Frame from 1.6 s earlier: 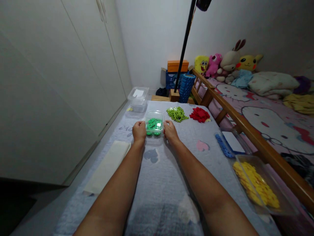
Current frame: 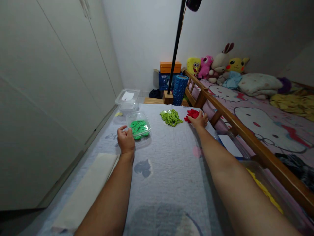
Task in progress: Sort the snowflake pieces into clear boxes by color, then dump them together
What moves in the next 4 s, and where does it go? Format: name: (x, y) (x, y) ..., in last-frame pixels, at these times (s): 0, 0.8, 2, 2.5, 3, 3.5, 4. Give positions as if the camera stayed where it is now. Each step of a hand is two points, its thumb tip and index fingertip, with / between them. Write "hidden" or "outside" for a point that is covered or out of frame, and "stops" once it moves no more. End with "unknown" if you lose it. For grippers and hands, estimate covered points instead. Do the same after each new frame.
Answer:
pile of red snowflake pieces: (193, 116) (194, 117) (192, 116) (193, 118) (179, 138) (180, 147) (180, 147)
right hand: (189, 117)/(199, 111) (190, 123)/(194, 116) (187, 117)/(194, 115) (187, 126)/(191, 122) (178, 143)/(179, 138) (186, 125)/(187, 124) (189, 114)/(198, 111)

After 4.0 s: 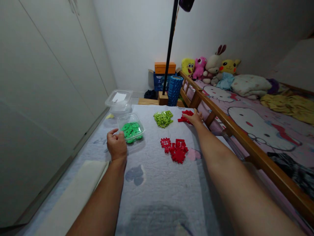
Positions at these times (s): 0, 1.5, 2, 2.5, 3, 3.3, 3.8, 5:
right hand: (184, 115)/(193, 112) (181, 138)/(182, 141) (176, 120)/(183, 112) (178, 122)/(181, 120) (184, 120)/(186, 117) (183, 120)/(186, 114) (182, 123)/(182, 124) (184, 127)/(184, 122)

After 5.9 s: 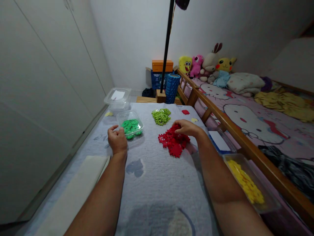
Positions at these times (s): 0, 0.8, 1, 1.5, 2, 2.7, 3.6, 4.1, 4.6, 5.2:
clear box of green pieces: (130, 125) (130, 125) (131, 126) (130, 126) (129, 127) (129, 126) (130, 126) (130, 126) (137, 121) (179, 118)
pile of red snowflake pieces: (175, 140) (175, 142) (175, 142) (175, 142) (173, 142) (171, 143) (162, 149) stops
red square snowflake piece: (185, 112) (185, 111) (185, 112) (183, 114) (172, 136) hidden hidden hidden hidden hidden
left hand: (121, 128)/(117, 126) (122, 128)/(118, 127) (121, 128)/(118, 126) (122, 129)/(118, 127) (122, 129)/(118, 127) (122, 128)/(118, 126) (124, 129)/(121, 125) (122, 129)/(121, 128) (132, 124)/(131, 123) (148, 129)/(146, 125)
right hand: (176, 133)/(172, 130) (179, 116)/(182, 112) (179, 116)/(182, 113) (182, 118)/(181, 116) (175, 138)/(174, 140) (171, 136)/(169, 132) (164, 138)/(164, 135) (146, 126)/(146, 127) (152, 123)/(153, 123) (187, 124)/(189, 125)

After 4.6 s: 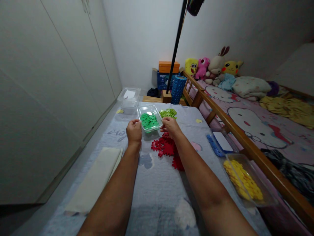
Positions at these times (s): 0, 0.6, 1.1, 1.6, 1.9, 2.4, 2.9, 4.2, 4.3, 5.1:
clear box of green pieces: (150, 119) (186, 117) (188, 122) (188, 120) (194, 120) (204, 120) (209, 121) (212, 122) stops
left hand: (143, 121)/(142, 120) (157, 126)/(155, 123) (148, 128)/(147, 125) (147, 128)/(145, 125) (147, 129)/(145, 126) (147, 129)/(145, 125) (149, 129)/(147, 126) stops
right hand: (160, 121)/(162, 121) (193, 124)/(195, 125) (194, 126)/(193, 126) (179, 126)/(180, 125) (189, 123)/(189, 124) (203, 124)/(201, 125) (208, 125)/(207, 126) (196, 122)/(196, 121) (190, 125)/(189, 124) (184, 135)/(182, 137)

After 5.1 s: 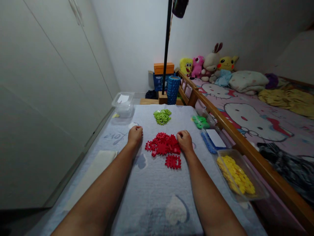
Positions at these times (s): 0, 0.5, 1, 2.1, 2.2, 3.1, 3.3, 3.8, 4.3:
clear lid with white label: (123, 99) (123, 99) (123, 99) (138, 133) (137, 134) (130, 131) stops
clear plastic box: (124, 105) (124, 105) (124, 105) (124, 105) (124, 105) (124, 105) (124, 105) (122, 104) (127, 118)
left hand: (142, 129)/(142, 129) (125, 112)/(127, 106) (123, 107)/(127, 109) (128, 141)/(130, 143) (127, 143)/(130, 145) (128, 129)/(128, 124) (128, 121)/(129, 114) (125, 115)/(128, 111) (130, 143)/(133, 135)

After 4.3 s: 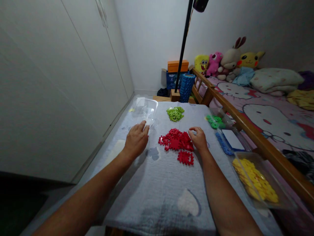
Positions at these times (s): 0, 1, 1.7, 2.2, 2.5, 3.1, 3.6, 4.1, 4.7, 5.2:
pile of red snowflake pieces: (177, 142) (185, 144) (185, 148) stops
clear plastic box: (145, 111) (154, 138) (157, 139) (158, 140) stops
red square frame piece: hidden hidden hidden hidden (174, 143) (158, 145) (159, 150) stops
left hand: (145, 136)/(149, 128) (157, 163)/(161, 154) (152, 147)/(153, 144) (148, 137)/(145, 133) (149, 138)/(146, 133) (150, 139)/(148, 133) (150, 140)/(149, 133) (150, 139)/(148, 132) stops
right hand: (189, 131)/(188, 131) (169, 149)/(170, 143) (171, 146)/(169, 144) (172, 146)/(169, 145) (176, 141)/(173, 144) (158, 144)/(159, 145) (160, 146)/(158, 148) (186, 133)/(183, 131) (191, 138)/(193, 138) (192, 133)/(193, 134)

